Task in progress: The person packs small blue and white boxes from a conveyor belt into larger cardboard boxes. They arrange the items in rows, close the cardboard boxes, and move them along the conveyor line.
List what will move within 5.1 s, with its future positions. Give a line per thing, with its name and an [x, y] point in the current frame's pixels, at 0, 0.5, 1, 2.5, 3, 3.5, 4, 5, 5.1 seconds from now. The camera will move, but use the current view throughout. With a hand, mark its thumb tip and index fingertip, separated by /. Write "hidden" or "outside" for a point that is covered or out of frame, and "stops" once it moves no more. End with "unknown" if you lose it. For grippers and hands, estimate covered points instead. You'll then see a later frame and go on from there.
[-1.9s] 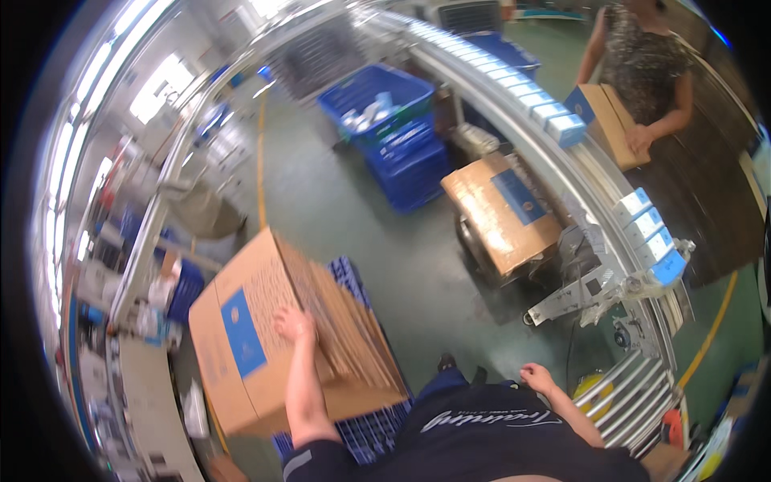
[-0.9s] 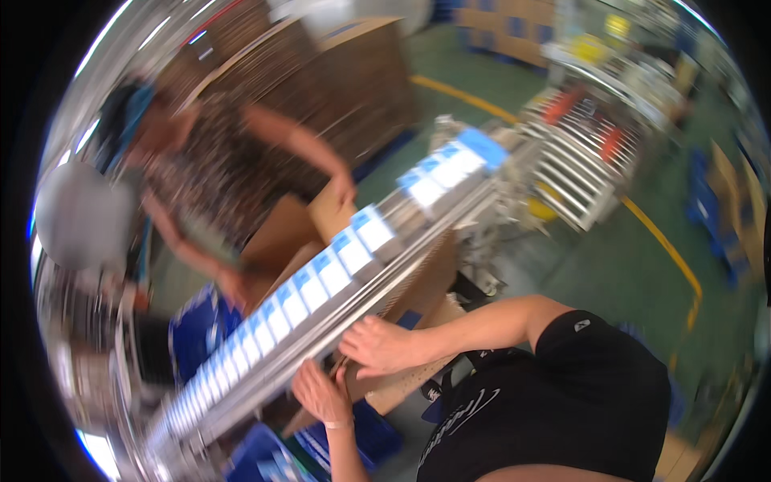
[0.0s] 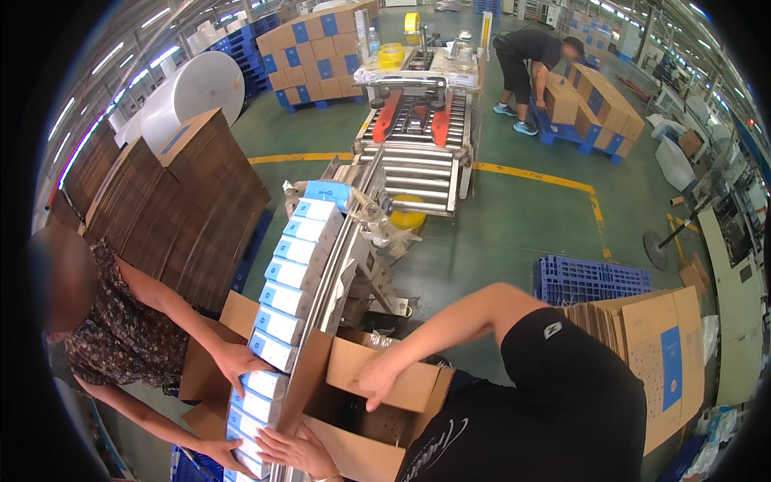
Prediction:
brown cardboard box with blue label: [367, 410] [358, 411] [350, 419] [389, 403] stops
row of small blue and white boxes: hidden hidden hidden [285, 296] [264, 347] [402, 403] [403, 407] [396, 411] [396, 411]
left hand: [295, 427]/[265, 429] [331, 461]/[308, 459] outside/[338, 480] [289, 334]/[252, 337] [254, 381]/[239, 401] [409, 434]/[397, 444] [396, 434]/[385, 437] [343, 462]/[320, 476] outside
right hand: [372, 408]/[365, 387] [351, 377]/[334, 347] [362, 468]/[351, 453] [285, 269]/[303, 237] [269, 307]/[276, 275] [409, 386]/[391, 356] [408, 371]/[405, 356] [316, 217]/[331, 192] [309, 223]/[325, 203]

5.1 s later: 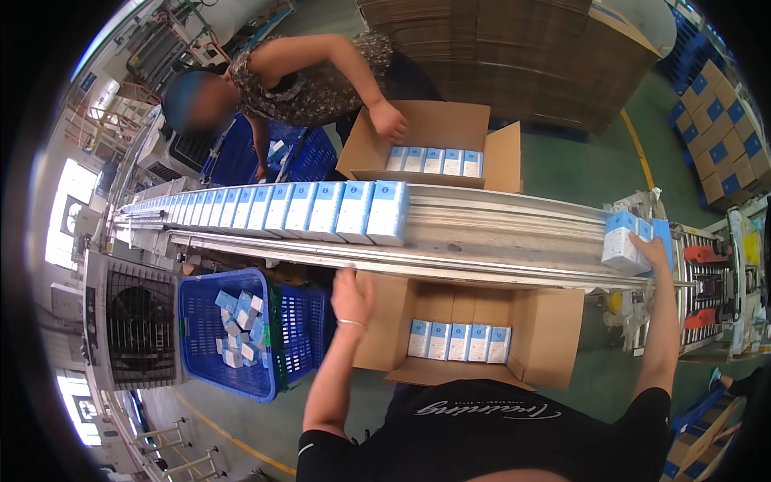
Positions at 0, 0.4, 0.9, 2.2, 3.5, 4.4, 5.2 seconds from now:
row of small blue and white boxes: [626, 241] [416, 213] [473, 211] [456, 303] stops
row of small blue and white boxes: hidden hidden [300, 209] [300, 209] [457, 350] [450, 347] [450, 347]
left hand: [372, 279]/[351, 265] [379, 209]/[344, 207] [436, 212]/[394, 193] [340, 245]/[335, 248] [419, 360]/[413, 345] [400, 311]/[381, 285] [390, 301]/[379, 280]
right hand: [628, 234]/[641, 239] [460, 214]/[501, 203] [521, 219]/[549, 203] [465, 291]/[465, 277] [497, 373]/[511, 349] [501, 362]/[508, 347] [500, 335]/[505, 331]

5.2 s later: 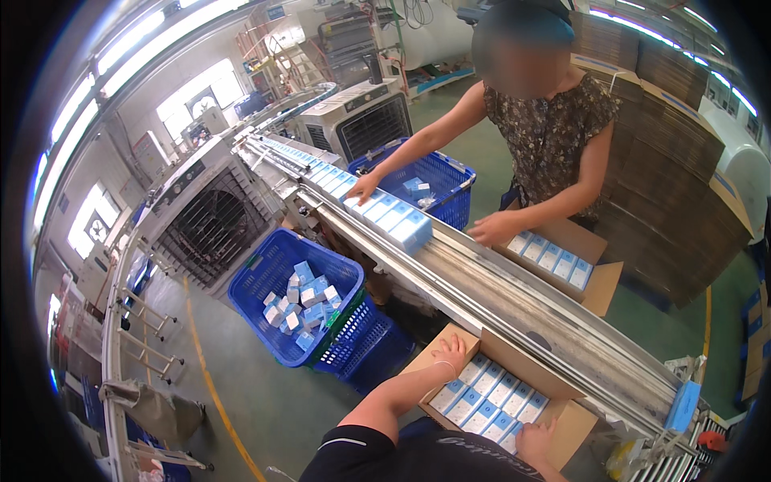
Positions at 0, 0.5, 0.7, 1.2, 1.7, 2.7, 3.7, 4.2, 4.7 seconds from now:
row of small blue and white boxes: hidden hidden hidden hidden [398, 199] [398, 199] [436, 232] [530, 285] [515, 388]
left hand: [458, 359]/[460, 339] [443, 367]/[457, 352] [444, 365]/[457, 350] [458, 366]/[462, 349] [345, 389]/[340, 390] [385, 395]/[393, 408] [410, 225]/[386, 214] [494, 277]/[475, 260] [477, 385]/[467, 358]
right hand: [522, 431]/[527, 430] [525, 428]/[530, 428] [527, 427]/[531, 428] [527, 430]/[532, 431] [528, 432]/[529, 432] [527, 435]/[530, 435] [540, 340]/[541, 341] [551, 315]/[574, 313] [523, 423]/[554, 426]

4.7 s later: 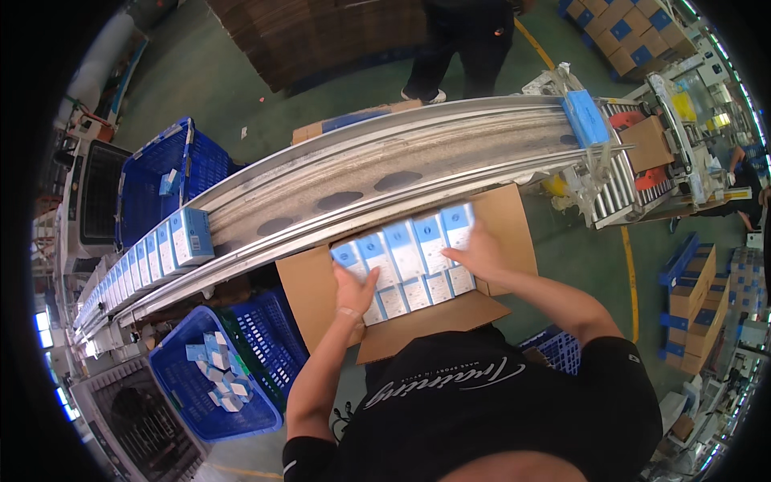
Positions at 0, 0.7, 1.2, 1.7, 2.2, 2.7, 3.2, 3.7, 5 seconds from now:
row of small blue and white boxes: [405, 247] [391, 255] [397, 255] [397, 255] [397, 255] [397, 255] [397, 255] [397, 255] hidden
row of small blue and white boxes: hidden [186, 241] [213, 228] [359, 194] [417, 302] stops
row of small blue and white boxes: hidden hidden hidden hidden [165, 261] [165, 261] [220, 215] [355, 214] [411, 255]
left hand: [375, 275]/[341, 265] [364, 259]/[347, 255] [183, 240]/[171, 255] [309, 240]/[267, 228] [390, 293]/[374, 281] [169, 260]/[156, 268] [195, 228]/[181, 226] [312, 265]/[263, 250] [364, 265]/[364, 235]
right hand: [448, 258]/[475, 230] [402, 254]/[388, 234] [367, 185]/[373, 179] [439, 185]/[465, 138] [480, 289]/[483, 279] [386, 190]/[385, 187] [367, 177]/[379, 164] [426, 227]/[461, 167] [456, 292]/[469, 260]

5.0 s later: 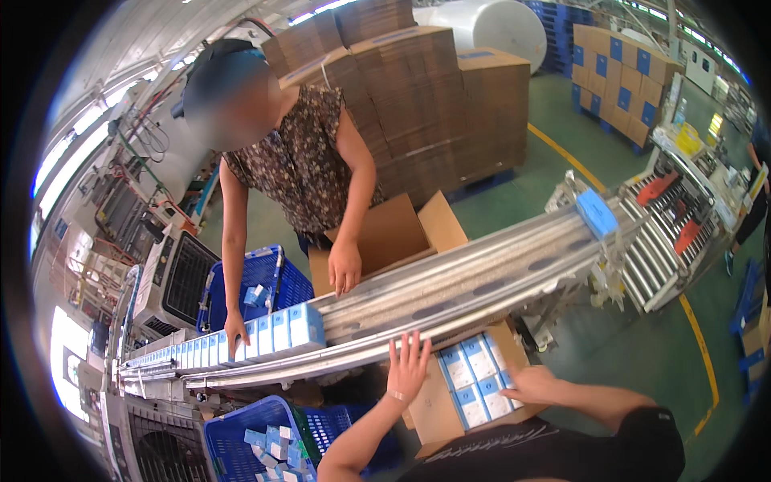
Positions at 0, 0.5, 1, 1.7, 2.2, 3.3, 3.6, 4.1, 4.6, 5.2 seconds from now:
brown cardboard box with blue label: [470, 386] [451, 388] [519, 376] [666, 295] [665, 216] hidden hidden hidden hidden hidden
brown cardboard box with blue label: hidden hidden hidden hidden hidden hidden hidden outside [456, 383] [416, 383]
left hand: [430, 370]/[430, 345] [417, 394]/[423, 384] [433, 366]/[446, 364] [615, 306]/[621, 309] [650, 229]/[638, 233] outside outside unknown
right hand: [508, 389]/[519, 362] [489, 372]/[498, 348] [581, 338]/[580, 346] [695, 255]/[698, 259] [662, 218]/[667, 204] [628, 317]/[629, 317] [621, 376]/[613, 376] [552, 374]/[537, 345] [506, 342]/[504, 318] [492, 338]/[474, 301]

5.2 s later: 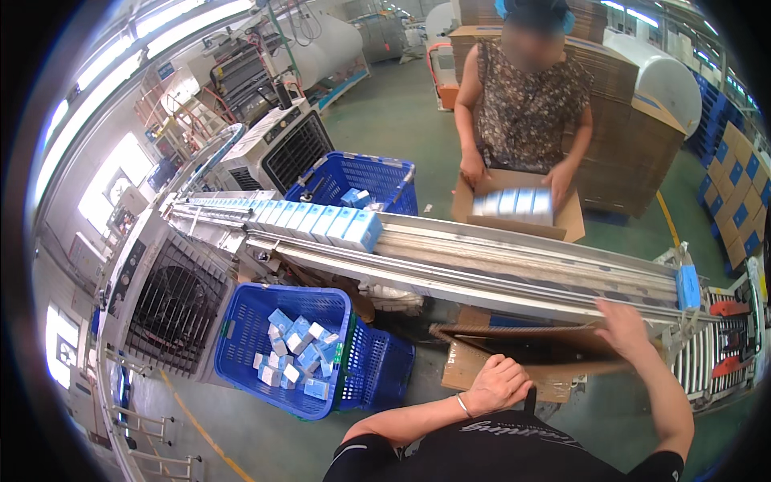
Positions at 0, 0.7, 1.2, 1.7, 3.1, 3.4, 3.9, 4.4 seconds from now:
brown cardboard box with blue label: [530, 343] [543, 352] [536, 350] [453, 352] [516, 357] [515, 364] [518, 351] [521, 350]
left hand: [528, 385]/[524, 380] [537, 320]/[542, 295] [506, 316]/[505, 315] [373, 321]/[380, 322] [442, 331]/[432, 318] [474, 340]/[463, 329] [475, 349]/[467, 335] [490, 366]/[482, 363]
right hand: [599, 335]/[607, 296] [558, 366]/[568, 339] [567, 366]/[579, 335] [526, 377]/[529, 369] [586, 356]/[598, 344] [571, 352]/[579, 338] [570, 357]/[587, 340] [566, 374]/[574, 356]

